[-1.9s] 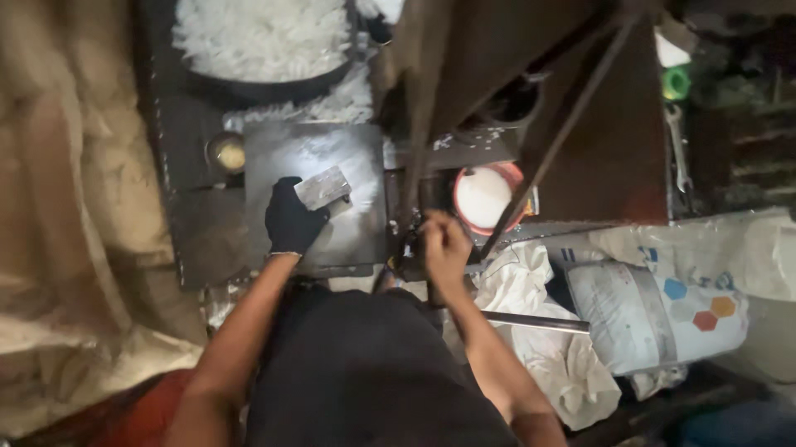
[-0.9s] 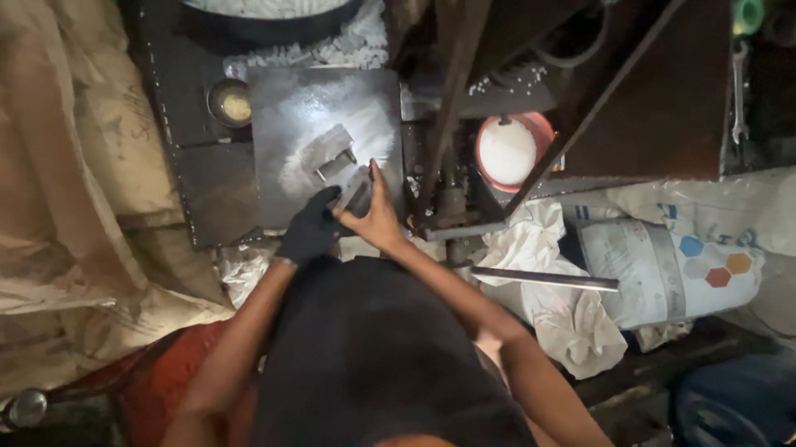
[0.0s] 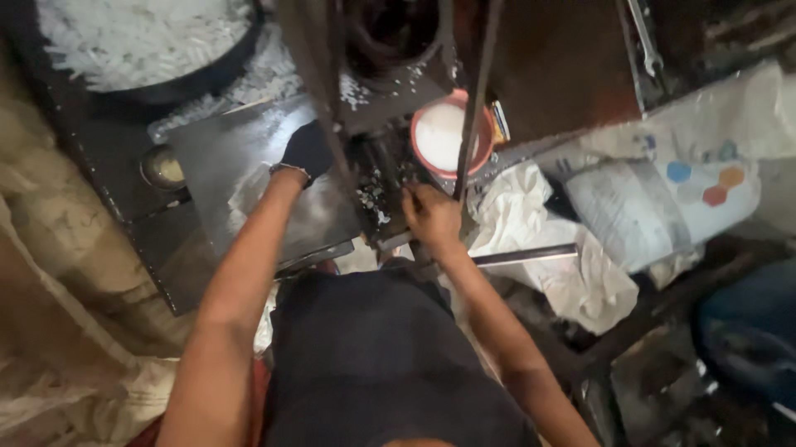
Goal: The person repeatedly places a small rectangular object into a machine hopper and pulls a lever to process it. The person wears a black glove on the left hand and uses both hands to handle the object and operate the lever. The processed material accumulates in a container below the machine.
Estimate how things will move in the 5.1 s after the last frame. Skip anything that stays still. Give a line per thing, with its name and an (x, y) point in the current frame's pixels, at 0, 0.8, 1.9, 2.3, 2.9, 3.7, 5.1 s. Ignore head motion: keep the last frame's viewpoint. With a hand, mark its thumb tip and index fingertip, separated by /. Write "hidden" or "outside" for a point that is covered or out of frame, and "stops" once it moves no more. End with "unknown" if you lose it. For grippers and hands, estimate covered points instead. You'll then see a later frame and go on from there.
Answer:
rectangular steel mold block: (252, 190) (277, 201) (277, 199) (277, 198) (275, 199) (269, 181) (259, 201)
left hand: (345, 134)/(338, 126) (292, 211)/(288, 178) (320, 204)/(308, 157) (288, 203)/(264, 150) (245, 178)/(254, 175) (284, 225)/(231, 193) (346, 131)/(336, 124)
right hand: (406, 191)/(409, 183) (416, 185)/(420, 178) (412, 176)/(414, 170) (350, 231)/(347, 224) (292, 203)/(291, 206) (223, 112)/(214, 88) (403, 187)/(407, 182)

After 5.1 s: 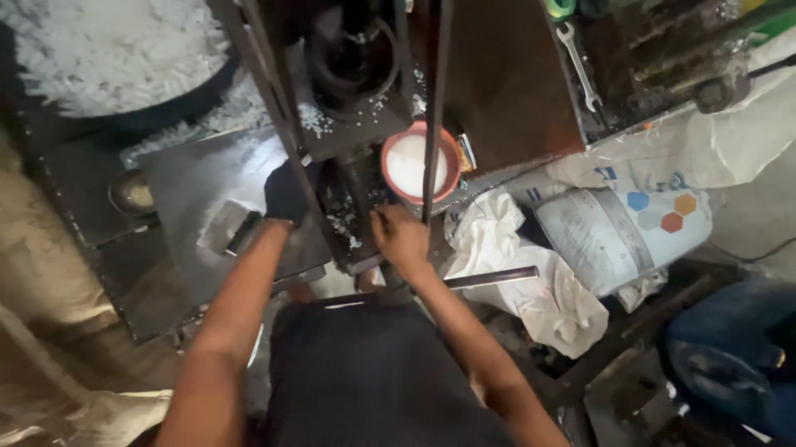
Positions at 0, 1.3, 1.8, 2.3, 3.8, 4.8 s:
rectangular steel mold block: (229, 227) (252, 214) (306, 142) (308, 141) (314, 155) (314, 155)
long steel T-bar clamp handle: (417, 291) (417, 291) (417, 291) (417, 291) (371, 298) (403, 297)
left hand: (319, 160)/(310, 153) (269, 236)/(236, 208) (319, 162)/(290, 120) (321, 164)/(292, 134) (251, 285)/(258, 287) (294, 333)/(293, 331)
right hand: (374, 214)/(378, 208) (301, 249)/(297, 240) (397, 208)/(399, 204) (399, 216)/(402, 212) (408, 252)/(410, 255) (529, 220)/(523, 232)

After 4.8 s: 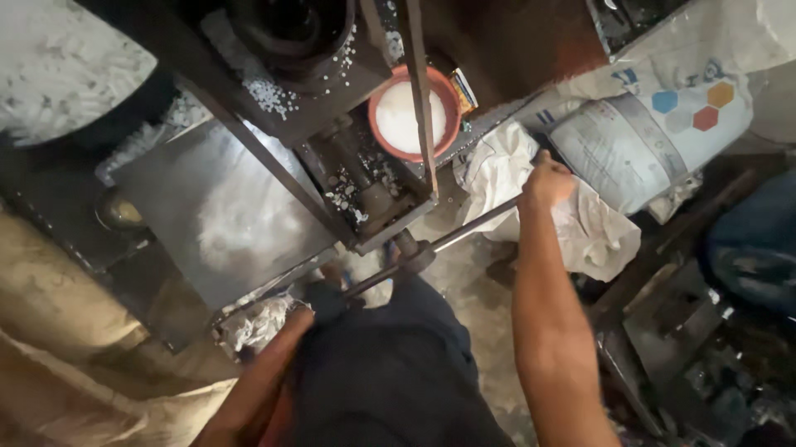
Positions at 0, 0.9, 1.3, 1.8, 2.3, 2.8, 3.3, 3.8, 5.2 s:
long steel T-bar clamp handle: (422, 257) (412, 257) (412, 257) (412, 257) (412, 257) (412, 257) (412, 257) (412, 257) (426, 239)
left hand: (321, 309)/(321, 306) (323, 188)/(329, 185) (309, 186)/(321, 183) (310, 190)/(316, 179) (313, 184)/(322, 182) (319, 189)/(328, 185) (318, 186)/(329, 183) (310, 180)/(305, 172) (350, 287)/(344, 290)
right hand: (544, 150)/(539, 163) (583, 89)/(597, 73) outside outside outside outside outside outside (566, 140)/(557, 168)

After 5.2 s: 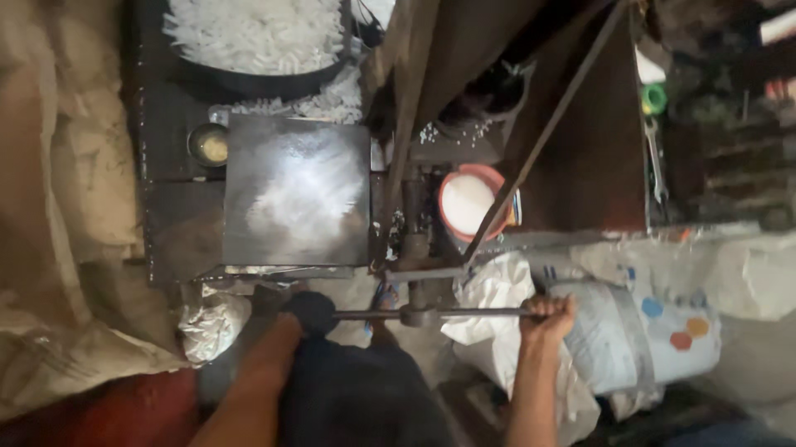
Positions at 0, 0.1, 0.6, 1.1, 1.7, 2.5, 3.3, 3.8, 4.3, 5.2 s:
rectangular steel mold block: (378, 154) (378, 154) (378, 154) hidden hidden (283, 201) (295, 201) stops
left hand: (334, 320)/(326, 321) (340, 313)/(334, 309) (340, 287)/(355, 279) (307, 248)/(314, 242) (393, 161)/(385, 135) (285, 223)/(255, 192) (298, 225)/(272, 192) (301, 225)/(277, 191) (310, 216)/(278, 192) (263, 263)/(270, 251)
right hand: (576, 292)/(561, 310) (587, 307)/(566, 323) (272, 341)/(270, 335) (334, 275)/(330, 273) (433, 156)/(426, 150) (415, 158)/(418, 155) (413, 164)/(411, 166) (474, 175)/(472, 176) (348, 238)/(355, 228) (283, 229)/(333, 187)

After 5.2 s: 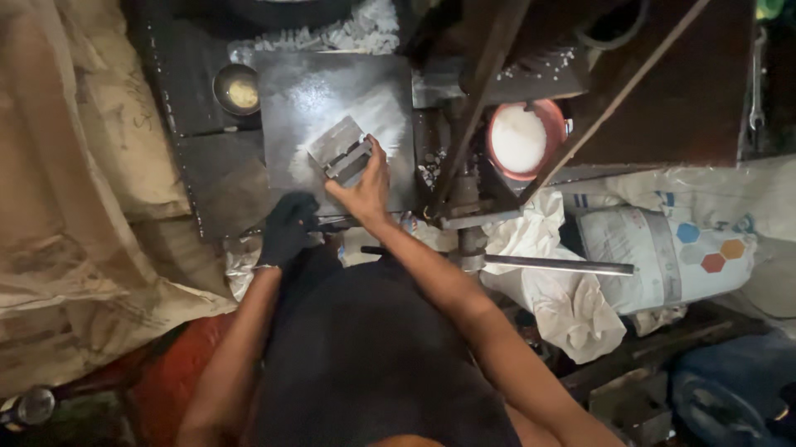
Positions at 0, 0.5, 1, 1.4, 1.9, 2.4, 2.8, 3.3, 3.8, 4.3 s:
rectangular steel mold block: (336, 144) (336, 144) (336, 144) (347, 152) (341, 155) (379, 145) (383, 159) (349, 154) (342, 149) (343, 152)
steel mold end plate: (352, 165) (367, 162) (358, 171) (351, 178) (343, 187) hidden hidden hidden hidden hidden
left hand: (307, 211)/(311, 199) (371, 172)/(359, 155) (425, 106)/(426, 87) (372, 124)/(363, 116) (343, 176)/(338, 133) (379, 177)/(367, 120) (377, 179)/(379, 130) (346, 177)/(342, 109) (322, 120)/(327, 119) (320, 126)/(321, 117)
right hand: (326, 177)/(374, 128) (416, 202)/(416, 194) (470, 176)/(473, 175) (488, 174)/(490, 161) (479, 173)/(485, 188) (475, 169)/(481, 188) (472, 170)/(475, 178) (462, 187)/(463, 179) (343, 153)/(340, 157) (364, 177)/(361, 182)

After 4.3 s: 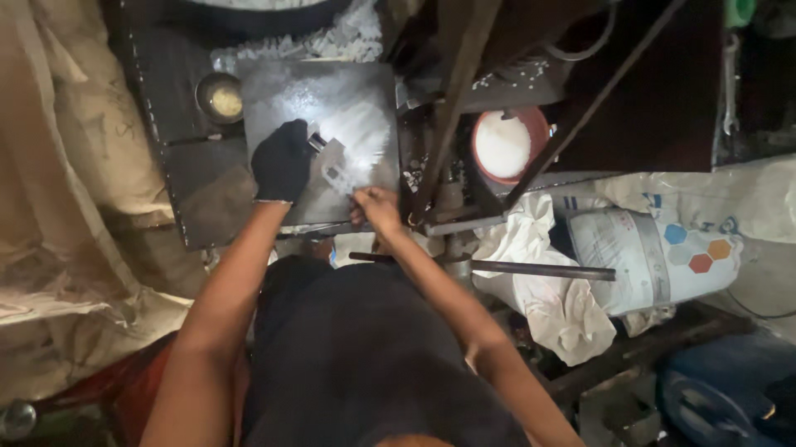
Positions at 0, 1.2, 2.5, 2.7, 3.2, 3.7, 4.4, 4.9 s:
rectangular steel mold block: (327, 159) (312, 158) (309, 156) (309, 156) (309, 156) (324, 151) (397, 90) hidden
steel mold end plate: hidden hidden (387, 127) (374, 148) (359, 174) hidden hidden hidden
left hand: (304, 134)/(305, 124) (320, 175)/(288, 160) (394, 129)/(387, 115) (373, 161)/(363, 146) (294, 184)/(276, 163) (335, 177)/(306, 143) (404, 111)/(389, 73) (398, 105)/(398, 89)
right hand: (350, 184)/(347, 189) (328, 164)/(320, 146) (452, 180)/(455, 175) (448, 191)/(449, 186) (335, 170)/(367, 132) (338, 172)/(345, 148) (466, 183)/(468, 180) (468, 189)/(471, 183)

